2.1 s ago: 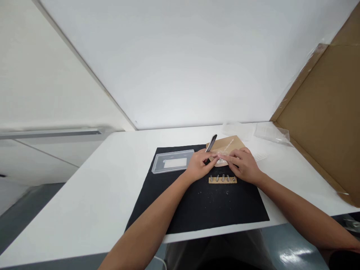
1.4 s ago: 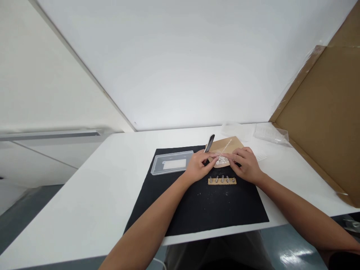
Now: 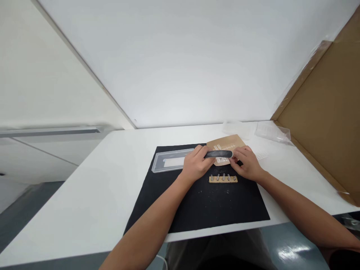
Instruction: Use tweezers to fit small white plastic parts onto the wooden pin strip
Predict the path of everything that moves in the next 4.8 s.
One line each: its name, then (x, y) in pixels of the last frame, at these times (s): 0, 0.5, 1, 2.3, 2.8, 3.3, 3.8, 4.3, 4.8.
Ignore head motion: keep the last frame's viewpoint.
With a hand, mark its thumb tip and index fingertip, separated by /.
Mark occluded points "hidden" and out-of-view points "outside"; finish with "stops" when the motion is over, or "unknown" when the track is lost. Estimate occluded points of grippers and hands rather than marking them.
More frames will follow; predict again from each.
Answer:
black nail file: (218, 154) (221, 157) (225, 161) (189, 140) (223, 152) (220, 148) (223, 149) (225, 153) (227, 152)
thin clear plastic sprue: (218, 149) hidden hidden (192, 151) (189, 157) stops
left hand: (213, 157)/(211, 161) (214, 159)/(215, 161) (216, 160)/(215, 164) (189, 153)/(189, 153) (211, 159)/(223, 149) (211, 156)/(217, 144) (215, 156)/(219, 149) (218, 158)/(220, 154) (219, 159)/(221, 154)
right hand: (230, 159)/(225, 154) (230, 161)/(226, 159) (230, 162)/(222, 151) (230, 159)/(226, 152) (232, 157)/(229, 149) (232, 155)/(229, 155) (232, 154)/(234, 158) (235, 154)/(236, 156) (236, 152)/(237, 155)

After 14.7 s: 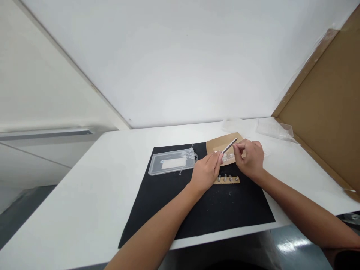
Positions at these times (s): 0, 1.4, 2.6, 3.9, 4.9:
black nail file: (228, 146) (228, 148) (229, 149) (225, 148) (228, 157)
left hand: (222, 157)/(224, 161) (222, 158)/(223, 159) (222, 159)/(224, 159) (219, 157)/(218, 153) (224, 173)/(226, 165)
right hand: (233, 148)/(236, 152) (232, 150)/(235, 154) (230, 153)/(234, 157) (270, 130)/(270, 133) (240, 176)/(246, 177)

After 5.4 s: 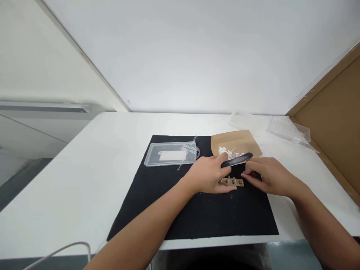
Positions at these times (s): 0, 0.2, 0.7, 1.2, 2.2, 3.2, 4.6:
black nail file: (236, 160) (235, 155) (236, 157) (236, 150) (242, 174) (236, 164) (237, 164)
left hand: (236, 187)/(225, 171) (236, 181)/(226, 167) (231, 174)/(228, 167) (232, 170)/(236, 161) (236, 176)/(225, 175) (233, 170)/(233, 170) (231, 172)/(231, 172)
right hand: (247, 175)/(251, 177) (249, 173)/(252, 174) (252, 178)/(261, 178) (243, 181)/(256, 178) (236, 185)/(238, 168) (240, 189)/(246, 178) (241, 186)/(245, 180)

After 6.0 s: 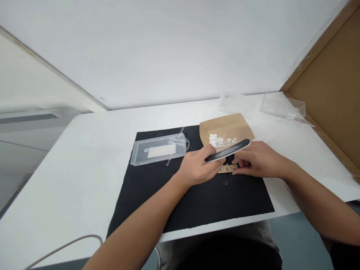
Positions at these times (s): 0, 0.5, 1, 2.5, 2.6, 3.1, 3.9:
black nail file: (227, 151) (228, 152) (228, 152) (230, 153) (230, 152) (234, 155) (240, 159)
left hand: (220, 160)/(223, 158) (220, 160)/(224, 159) (220, 161)/(223, 159) (221, 161)/(223, 160) (221, 161)/(222, 160) (226, 171)/(225, 164) (232, 171)/(224, 168)
right hand: (235, 172)/(240, 166) (235, 173)/(238, 165) (235, 174)/(238, 166) (237, 175)/(236, 166) (237, 176)/(235, 166) (238, 179)/(238, 168) (239, 176)/(239, 171)

